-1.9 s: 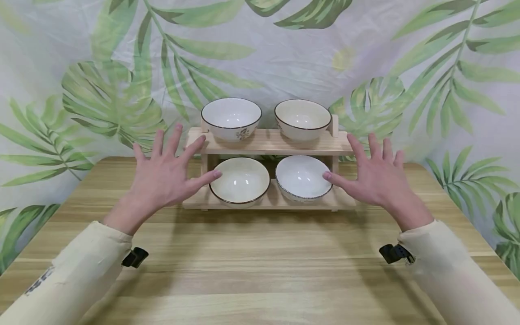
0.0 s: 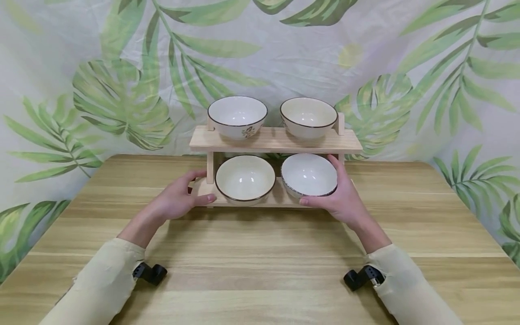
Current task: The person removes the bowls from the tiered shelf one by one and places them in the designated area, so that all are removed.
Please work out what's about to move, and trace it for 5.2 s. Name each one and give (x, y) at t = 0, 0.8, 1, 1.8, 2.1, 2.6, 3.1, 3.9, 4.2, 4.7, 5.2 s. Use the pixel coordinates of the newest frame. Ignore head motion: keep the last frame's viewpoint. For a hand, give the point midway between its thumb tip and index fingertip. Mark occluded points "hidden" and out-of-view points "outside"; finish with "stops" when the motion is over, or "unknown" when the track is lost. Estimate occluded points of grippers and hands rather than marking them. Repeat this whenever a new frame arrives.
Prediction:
white bowl with speckled rim: (310, 177) (309, 177) (309, 177) (312, 179) (313, 180) (312, 188) (309, 195) (300, 211) (290, 222) (274, 233) (259, 242)
right hand: (305, 174) (304, 175) (305, 175) (306, 176) (308, 179) (306, 185) (304, 193) (296, 207) (287, 216) (273, 226) (258, 235)

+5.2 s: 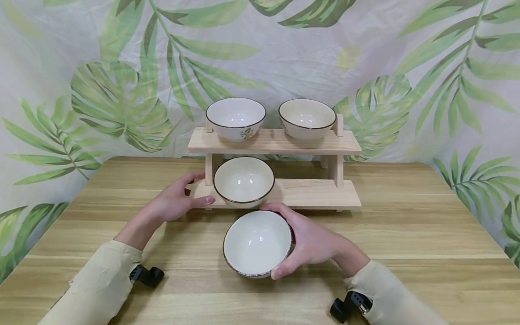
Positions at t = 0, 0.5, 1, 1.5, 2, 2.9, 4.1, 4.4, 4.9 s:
white bowl with speckled rim: (258, 244) (247, 246) (241, 249) stops
right hand: (257, 237) (247, 238) (244, 243) (242, 244) (243, 240) (261, 208) (259, 190) (255, 187) (246, 180)

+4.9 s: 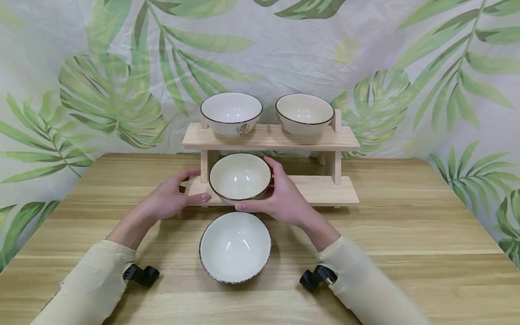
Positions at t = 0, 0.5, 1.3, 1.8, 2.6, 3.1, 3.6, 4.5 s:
cream bowl with brown rim: (240, 178) (239, 178) (242, 179) (251, 183) (270, 185) (280, 192) (294, 205) (307, 229)
right hand: (242, 178) (237, 175) (238, 176) (249, 180) (266, 183) (276, 190) (290, 204) (303, 224)

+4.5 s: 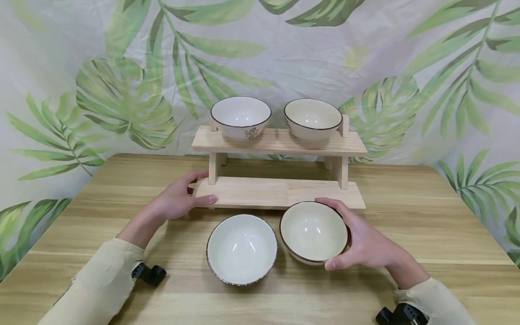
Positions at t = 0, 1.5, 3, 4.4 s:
cream bowl with brown rim: (314, 233) (308, 243) stops
right hand: (310, 228) (304, 239) (325, 137) (306, 116)

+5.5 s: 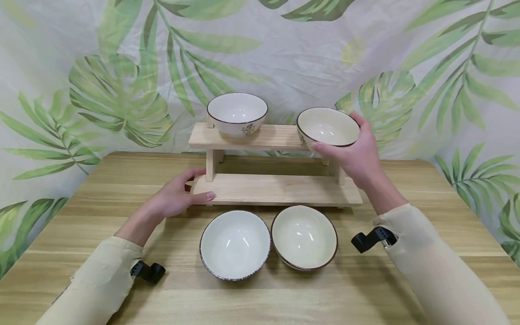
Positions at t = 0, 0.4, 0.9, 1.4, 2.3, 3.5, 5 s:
cream bowl with leaf pattern: (327, 132) (336, 138) (343, 155) (358, 183) (376, 229) (371, 238) (378, 232)
right hand: (321, 128) (332, 134) (337, 151) (353, 181) (370, 227) (368, 236) (326, 162)

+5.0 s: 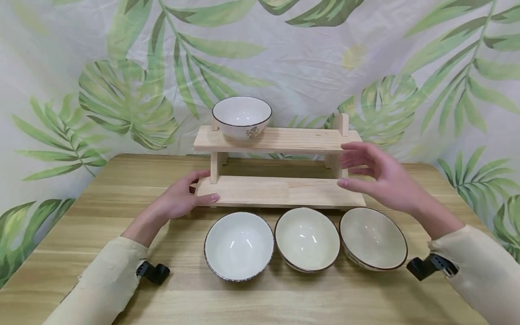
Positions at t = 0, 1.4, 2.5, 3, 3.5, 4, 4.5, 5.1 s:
white bowl with flower motif: (241, 117) (241, 117) (242, 118) (241, 118) (241, 118) (245, 118) (256, 124) (281, 129)
right hand: (329, 164) (256, 122) (239, 116) (238, 115) (237, 114) (242, 115) (253, 119) (279, 126)

